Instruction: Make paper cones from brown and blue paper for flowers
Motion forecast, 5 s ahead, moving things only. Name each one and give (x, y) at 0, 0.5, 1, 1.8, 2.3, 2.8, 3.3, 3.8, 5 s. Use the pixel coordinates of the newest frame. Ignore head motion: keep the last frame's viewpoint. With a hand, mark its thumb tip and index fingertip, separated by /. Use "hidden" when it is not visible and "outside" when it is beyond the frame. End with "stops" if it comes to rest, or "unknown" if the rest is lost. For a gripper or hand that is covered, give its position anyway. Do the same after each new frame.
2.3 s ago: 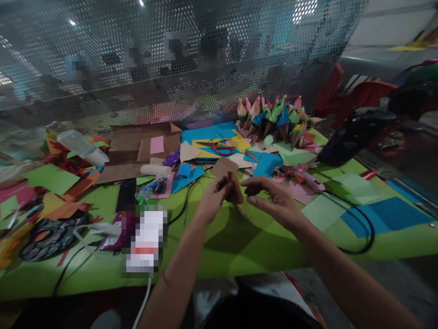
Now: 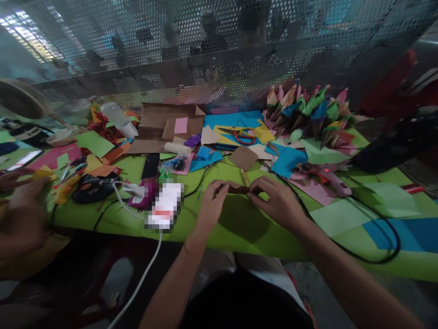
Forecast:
folded brown paper piece: (237, 188) (237, 191) (235, 197) (227, 210) (228, 213) (229, 216) (230, 217) (231, 214) (226, 210)
left hand: (228, 185)/(234, 188) (230, 186)/(235, 192) (229, 192)/(231, 196) (224, 222)/(227, 206) (228, 228)/(229, 213) (226, 228)/(231, 212) (230, 229)/(230, 206) (233, 227)/(227, 218) (218, 215)/(217, 203)
right hand: (251, 193)/(251, 197) (252, 195)/(253, 199) (246, 200)/(242, 198) (242, 214)/(235, 214) (247, 226)/(236, 218) (248, 226)/(233, 214) (244, 221)/(231, 206) (245, 212)/(238, 210) (235, 206)/(241, 210)

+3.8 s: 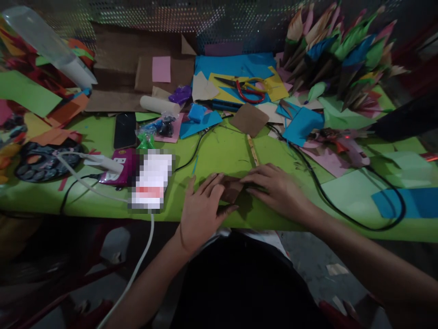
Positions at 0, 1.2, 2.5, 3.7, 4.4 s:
folded brown paper piece: (232, 189) (226, 185) (224, 184) stops
left hand: (236, 204)/(227, 193) (217, 191)/(216, 178) (217, 197)/(220, 189) (217, 199)/(219, 187) (223, 203)/(223, 186)
right hand: (248, 187)/(240, 183) (236, 180)/(242, 183) (232, 181)/(236, 184) (230, 179)/(235, 183) (230, 178)/(234, 182)

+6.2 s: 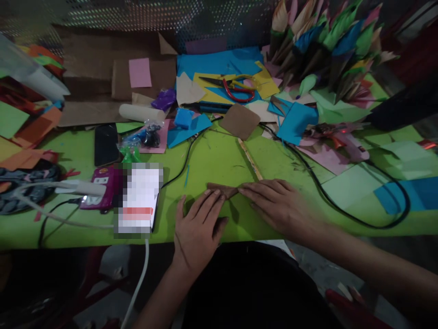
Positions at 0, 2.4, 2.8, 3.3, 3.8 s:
folded brown paper piece: (224, 191) (226, 200) stops
pink hot glue gun: (346, 141) hidden (290, 178) (286, 177) (286, 179)
left hand: (225, 216)/(225, 197) (230, 226)/(231, 207) (232, 227)/(230, 208) stops

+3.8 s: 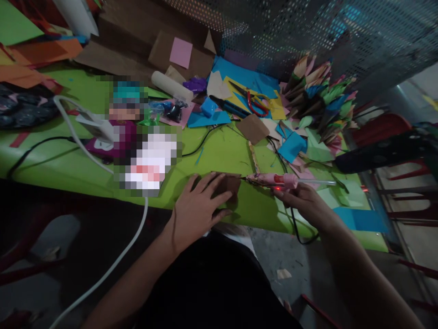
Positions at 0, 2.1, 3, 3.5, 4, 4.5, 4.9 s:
pink hot glue gun: (279, 182) hidden (278, 199) (279, 199) (276, 190) (303, 182) (371, 168)
left hand: (229, 210)/(231, 194) (223, 199)/(227, 193) (219, 199)/(227, 194) (220, 199)/(227, 194) (220, 200)/(227, 195) (220, 202)/(225, 196) (218, 194)/(225, 186)

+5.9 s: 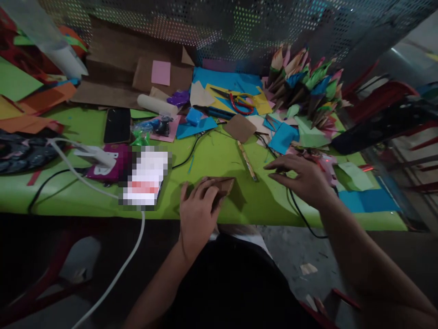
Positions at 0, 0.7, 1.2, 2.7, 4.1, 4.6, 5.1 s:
folded brown paper piece: (222, 186) (224, 185) (221, 183) (214, 184) (212, 184) (209, 182) (208, 180)
left hand: (220, 196)/(220, 194) (219, 196)/(220, 193) (215, 192)/(218, 194) (207, 190)/(207, 197) (206, 188)/(205, 196) (205, 187)/(203, 194) (205, 184)/(201, 190)
right hand: (269, 173)/(265, 171) (235, 178)/(232, 180) (235, 179)/(232, 180) (229, 177)/(234, 179) (231, 182)/(217, 183) (232, 185)/(209, 179) (231, 185)/(211, 180)

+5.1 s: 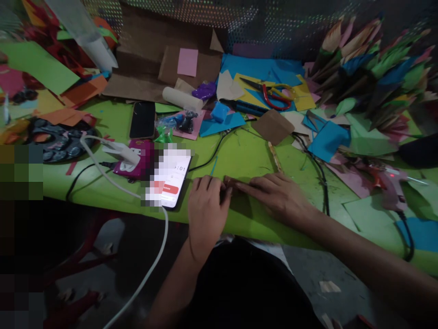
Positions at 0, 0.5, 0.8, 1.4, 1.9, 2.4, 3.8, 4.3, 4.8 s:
left hand: (228, 188)/(224, 195) (224, 189)/(224, 190) (226, 196)/(231, 186) (228, 201)/(230, 185) (228, 201)/(230, 184) (229, 201)/(231, 182) stops
right hand: (258, 192)/(235, 185) (258, 191)/(233, 181) (258, 191)/(234, 183) (257, 191)/(232, 183) (260, 187)/(243, 180) (260, 192)/(242, 186) (261, 188)/(246, 180) (263, 188)/(250, 183) (262, 193)/(250, 186)

